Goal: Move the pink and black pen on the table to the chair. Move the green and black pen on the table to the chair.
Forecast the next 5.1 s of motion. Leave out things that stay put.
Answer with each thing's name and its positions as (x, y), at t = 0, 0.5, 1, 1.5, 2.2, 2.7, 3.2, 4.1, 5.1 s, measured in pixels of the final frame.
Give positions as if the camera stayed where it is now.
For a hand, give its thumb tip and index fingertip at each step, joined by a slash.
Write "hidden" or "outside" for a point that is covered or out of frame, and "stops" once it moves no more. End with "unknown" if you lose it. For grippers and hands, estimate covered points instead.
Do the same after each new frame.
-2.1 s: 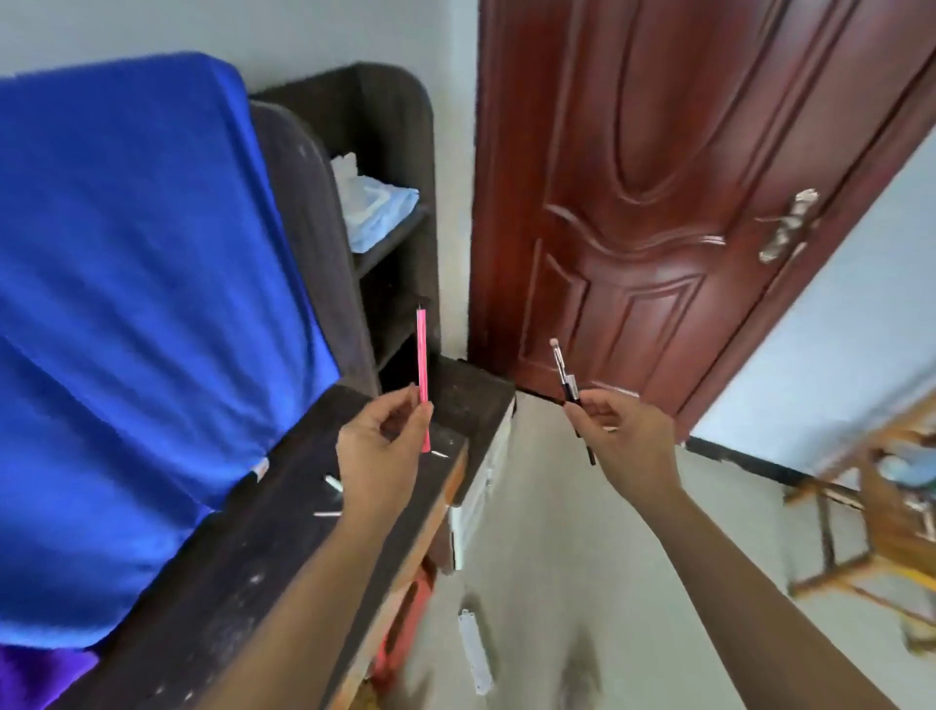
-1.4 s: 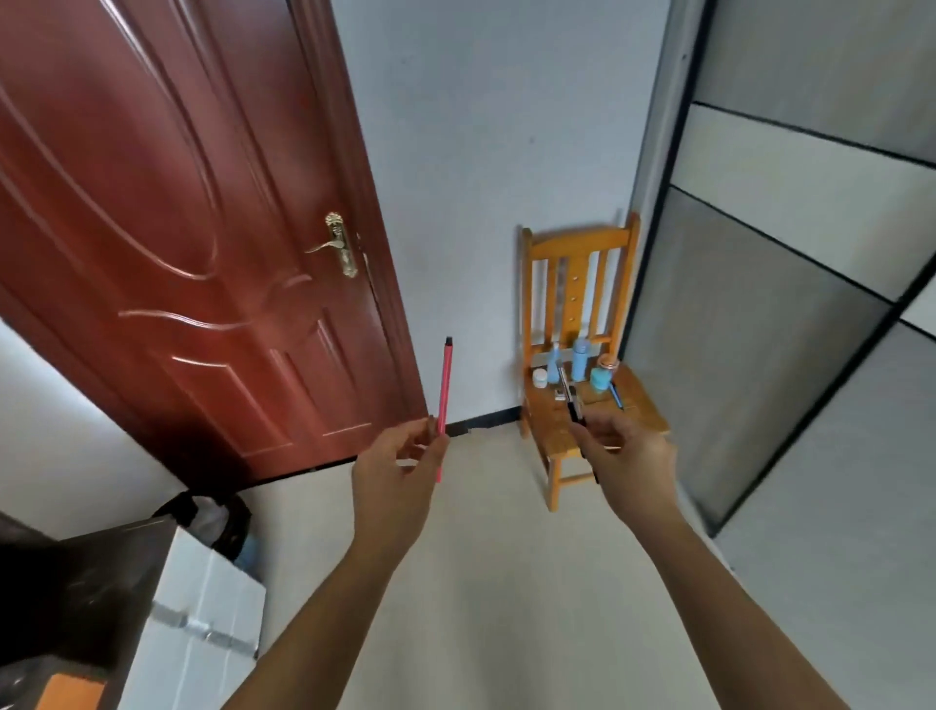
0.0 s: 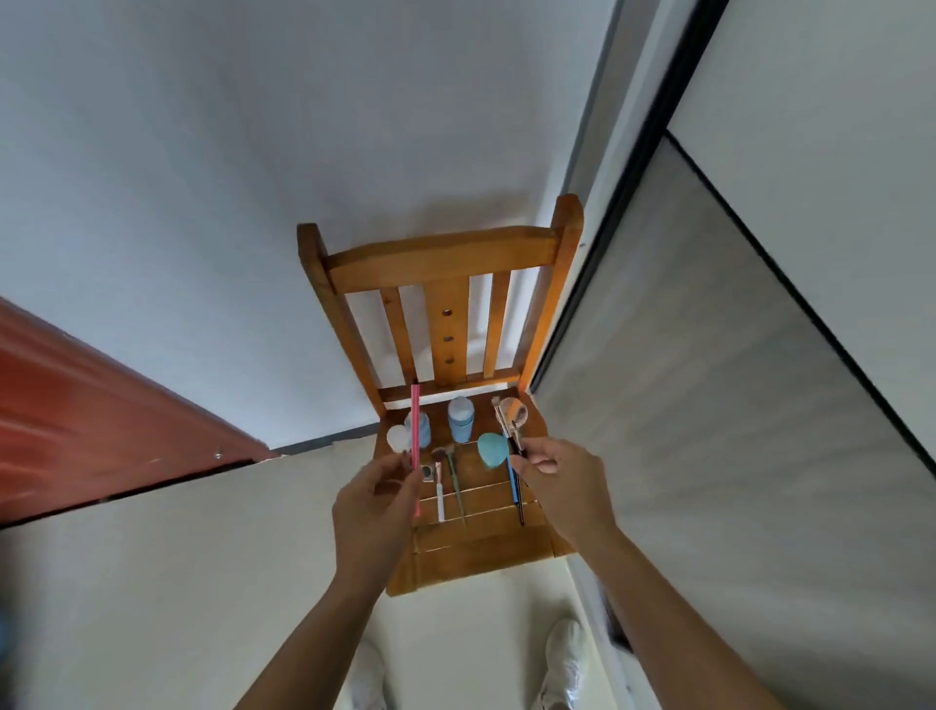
pink pen: (415, 447) (417, 497) stops
black pen-like brushes with silver tips: (515, 447) (484, 498) stops
left hand: (417, 464)/(416, 456) (421, 498)/(418, 498) (418, 502)/(402, 499) (353, 398)/(319, 356) unknown
right hand: (508, 457)/(512, 441) (477, 498)/(480, 494) (480, 493)/(492, 483) (480, 368)/(512, 318) unknown

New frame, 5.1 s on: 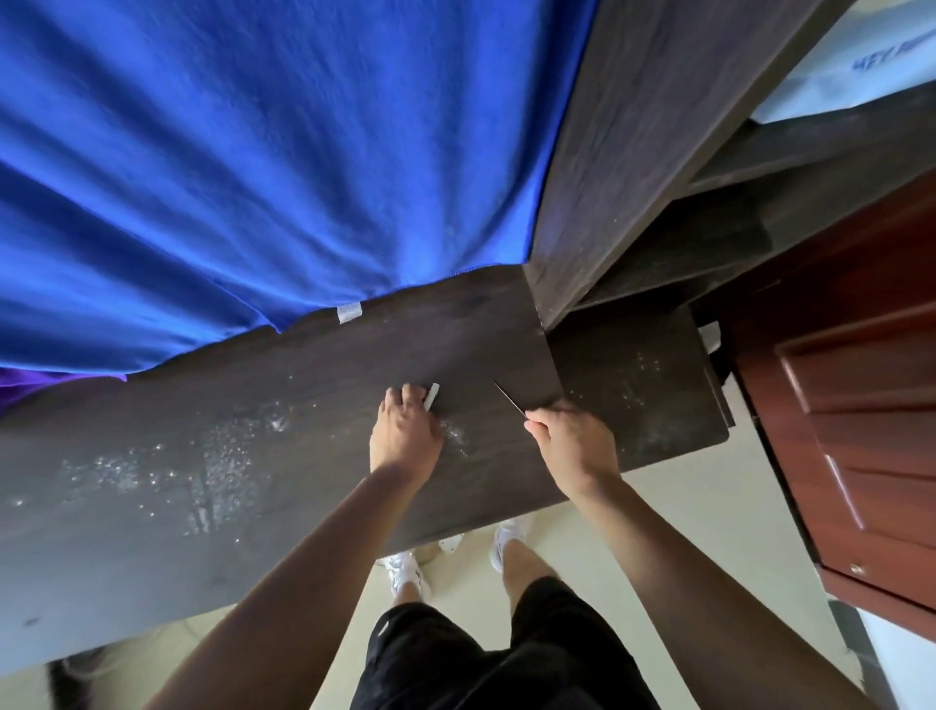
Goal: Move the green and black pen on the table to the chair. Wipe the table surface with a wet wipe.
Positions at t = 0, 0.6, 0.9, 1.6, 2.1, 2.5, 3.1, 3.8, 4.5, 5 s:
pale green pen: (430, 398) (404, 361) (431, 316) outside hidden hidden outside outside outside outside
thin black pen: (519, 407) (526, 369) (611, 358) outside hidden hidden outside outside outside outside
left hand: (425, 417)/(420, 398) (407, 374)/(410, 367) (439, 324)/(444, 322) outside unknown
right hand: (528, 419)/(526, 413) (533, 381)/(534, 374) (613, 386)/(617, 372) outside unknown

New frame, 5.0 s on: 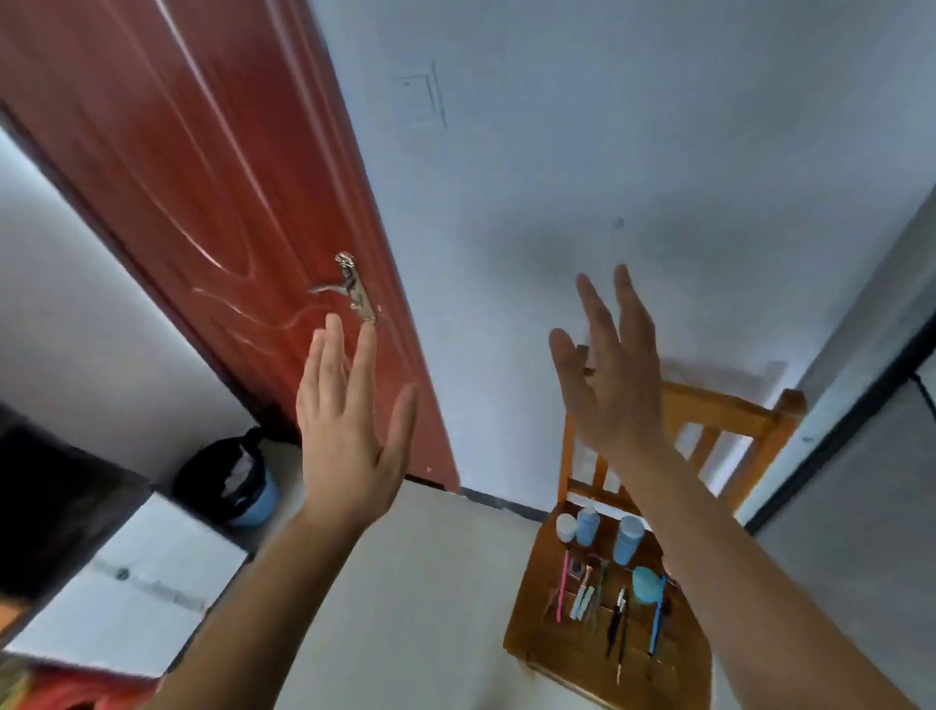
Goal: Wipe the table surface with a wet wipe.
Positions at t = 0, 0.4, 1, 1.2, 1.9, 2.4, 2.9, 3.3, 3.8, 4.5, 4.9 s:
left hand: (405, 385)/(364, 328) outside outside outside outside outside outside outside outside outside outside
right hand: (562, 327)/(583, 272) (172, 451)/(181, 376) outside outside outside outside outside outside outside outside outside

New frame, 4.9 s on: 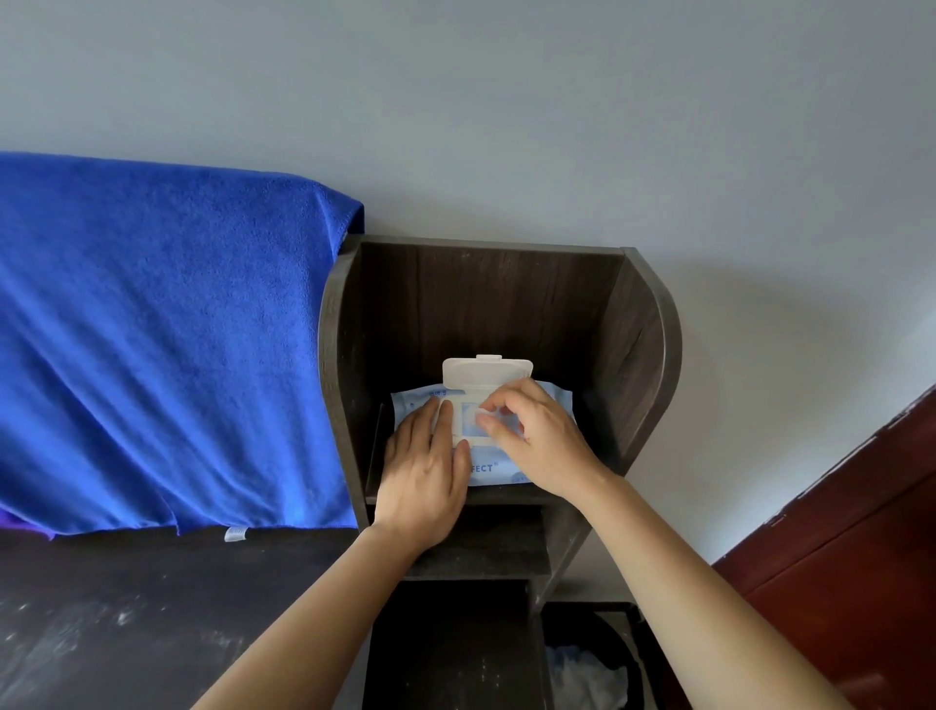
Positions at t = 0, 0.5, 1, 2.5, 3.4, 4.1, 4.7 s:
white wet wipe: (483, 417) (495, 402) (532, 391) (222, 672) (297, 644) (321, 610) (320, 670)
left hand: (461, 443)/(443, 413) (461, 442)/(443, 405) (463, 442)/(443, 405) (105, 679)/(104, 633) (198, 699)/(175, 650) (174, 704)/(167, 651) (177, 700)/(170, 650)
right hand: (479, 416)/(483, 408) (507, 380)/(508, 380) (563, 346)/(560, 339) (223, 577)/(222, 594) (261, 679)/(305, 612) (284, 638)/(327, 582) (283, 709)/(327, 638)

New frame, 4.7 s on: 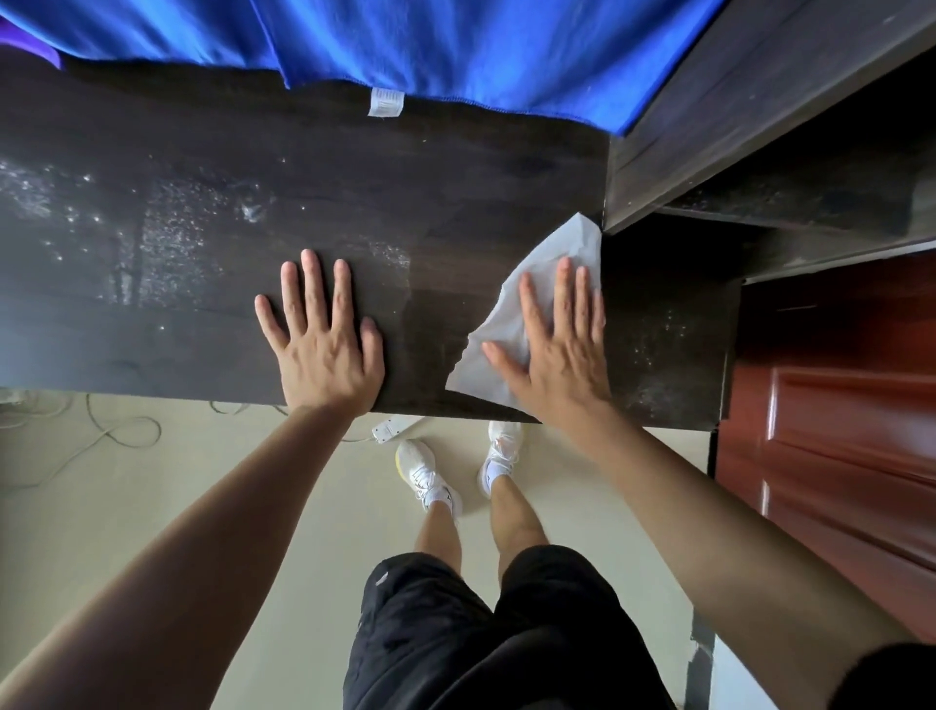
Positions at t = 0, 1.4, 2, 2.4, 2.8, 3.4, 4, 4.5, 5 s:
white wet wipe: (529, 310) (503, 256) (505, 349) (401, 235) (440, 192) (374, 321) (379, 233) (264, 274) (215, 170)
left hand: (361, 319)/(330, 265) (370, 312)/(325, 266) (366, 325)/(329, 268) (284, 344)/(256, 282) (281, 344)/(253, 282) (233, 338)/(217, 281) (86, 309)/(5, 270) (94, 313)/(28, 267) (91, 311)/(39, 263)
right hand: (491, 342)/(532, 277) (446, 294)/(477, 226) (441, 375)/(489, 317) (347, 270)/(379, 194) (376, 211)/(419, 144) (311, 357)/(353, 287) (317, 260)/(364, 195) (211, 322)/(236, 247) (152, 206)/(185, 133)

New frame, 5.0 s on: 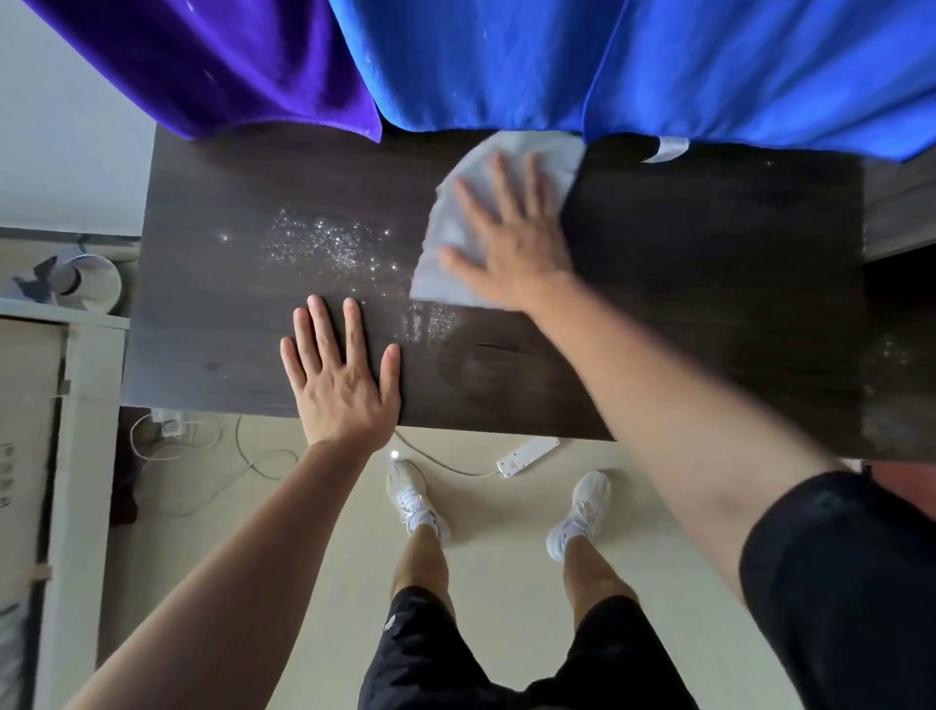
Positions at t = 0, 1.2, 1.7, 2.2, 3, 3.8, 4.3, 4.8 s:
white wet wipe: (494, 217) (559, 308) (452, 208) (366, 201) (370, 251) (328, 282) (339, 204) (387, 236)
left hand: (385, 347)/(342, 306) (308, 330)/(255, 288) (279, 316)/(233, 279) (269, 319)/(232, 279) (272, 319)/(235, 283) (189, 297)/(154, 263) (185, 298)/(156, 263) (196, 296)/(155, 263)
right hand: (444, 251)/(464, 186) (498, 354)/(528, 279) (400, 239)/(423, 182) (318, 233)/(337, 170) (326, 310)/(337, 235) (283, 333)/(302, 259) (287, 241)/(315, 166) (348, 293)/(352, 216)

